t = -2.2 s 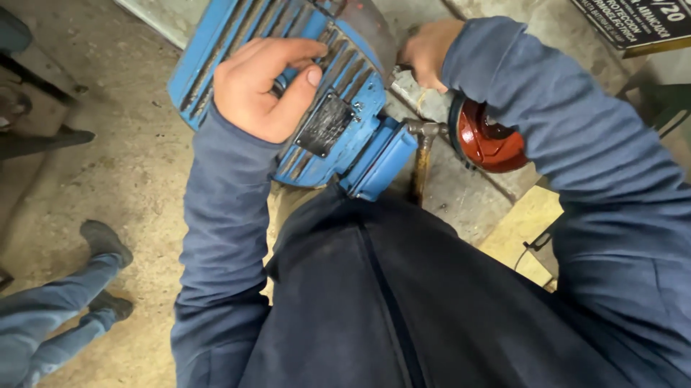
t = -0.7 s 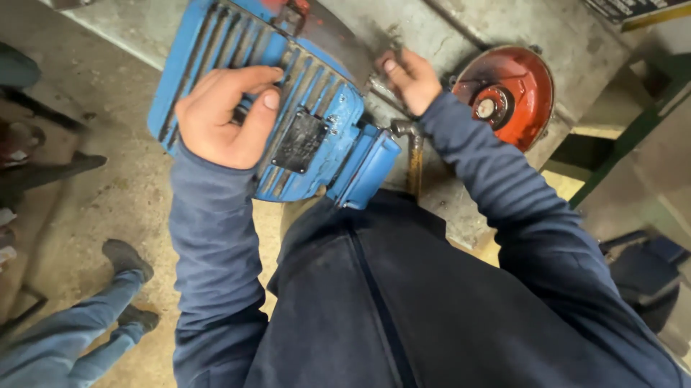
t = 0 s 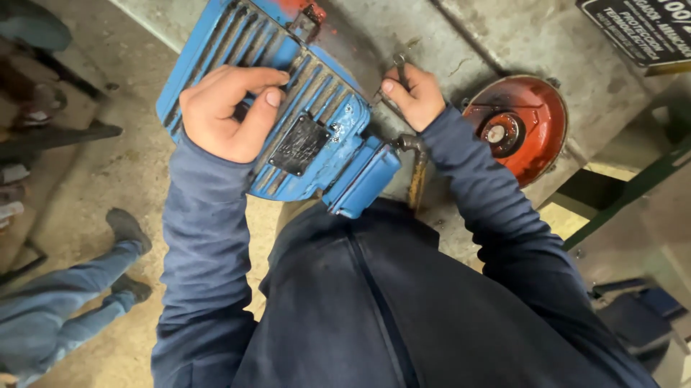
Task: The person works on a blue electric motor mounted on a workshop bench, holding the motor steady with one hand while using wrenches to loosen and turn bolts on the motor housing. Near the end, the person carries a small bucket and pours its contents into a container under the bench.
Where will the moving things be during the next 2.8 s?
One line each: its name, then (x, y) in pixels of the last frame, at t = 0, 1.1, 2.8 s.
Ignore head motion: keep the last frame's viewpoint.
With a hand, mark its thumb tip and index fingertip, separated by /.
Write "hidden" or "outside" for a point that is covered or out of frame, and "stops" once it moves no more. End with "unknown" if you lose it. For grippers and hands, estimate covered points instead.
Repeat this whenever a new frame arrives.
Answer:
metal socket wrench: (399, 73) (395, 92) (385, 98)
left hand: (272, 89)/(277, 73) (256, 87)/(266, 88) (255, 96)/(258, 92)
right hand: (385, 84)/(387, 83) (385, 110)/(389, 105) (399, 110)/(380, 91)

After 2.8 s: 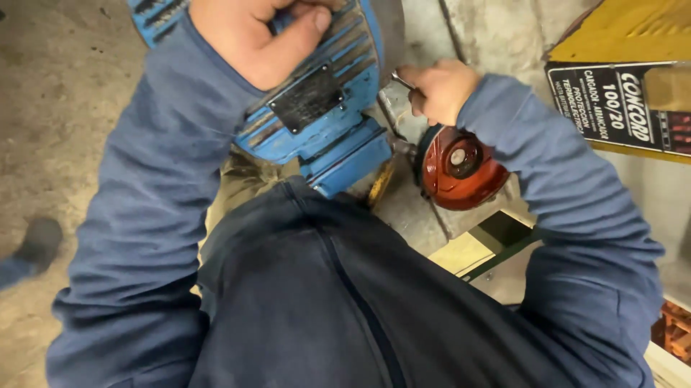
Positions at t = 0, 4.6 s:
metal socket wrench: (404, 81) (412, 58)
right hand: (417, 98)/(399, 72) (423, 67)/(424, 72)

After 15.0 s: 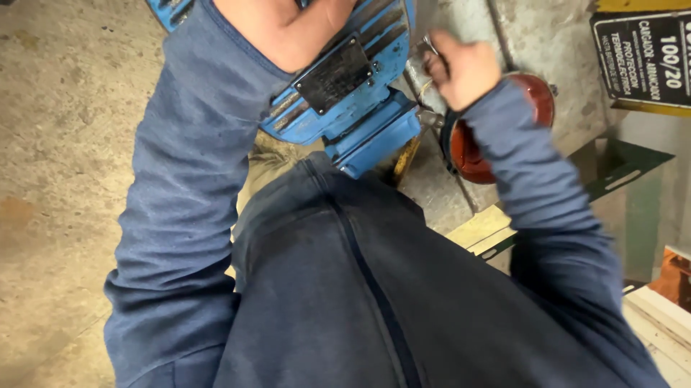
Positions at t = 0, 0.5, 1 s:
metal socket wrench: (433, 47) (433, 19) hidden
right hand: (424, 60)/(424, 46) (431, 22)/(440, 8) (420, 27)/(424, 29)

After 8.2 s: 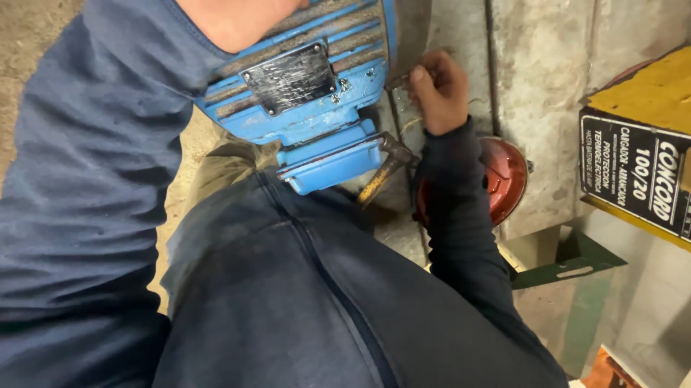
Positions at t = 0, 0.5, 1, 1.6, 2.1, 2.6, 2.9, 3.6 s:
long metal bolt: (398, 81) (405, 86) (305, 83) (114, 77) outside outside outside hidden
right hand: (421, 75)/(420, 71) (424, 81)/(424, 76) (502, 75)/(513, 39) (121, 98)/(112, 69) outside outside outside outside

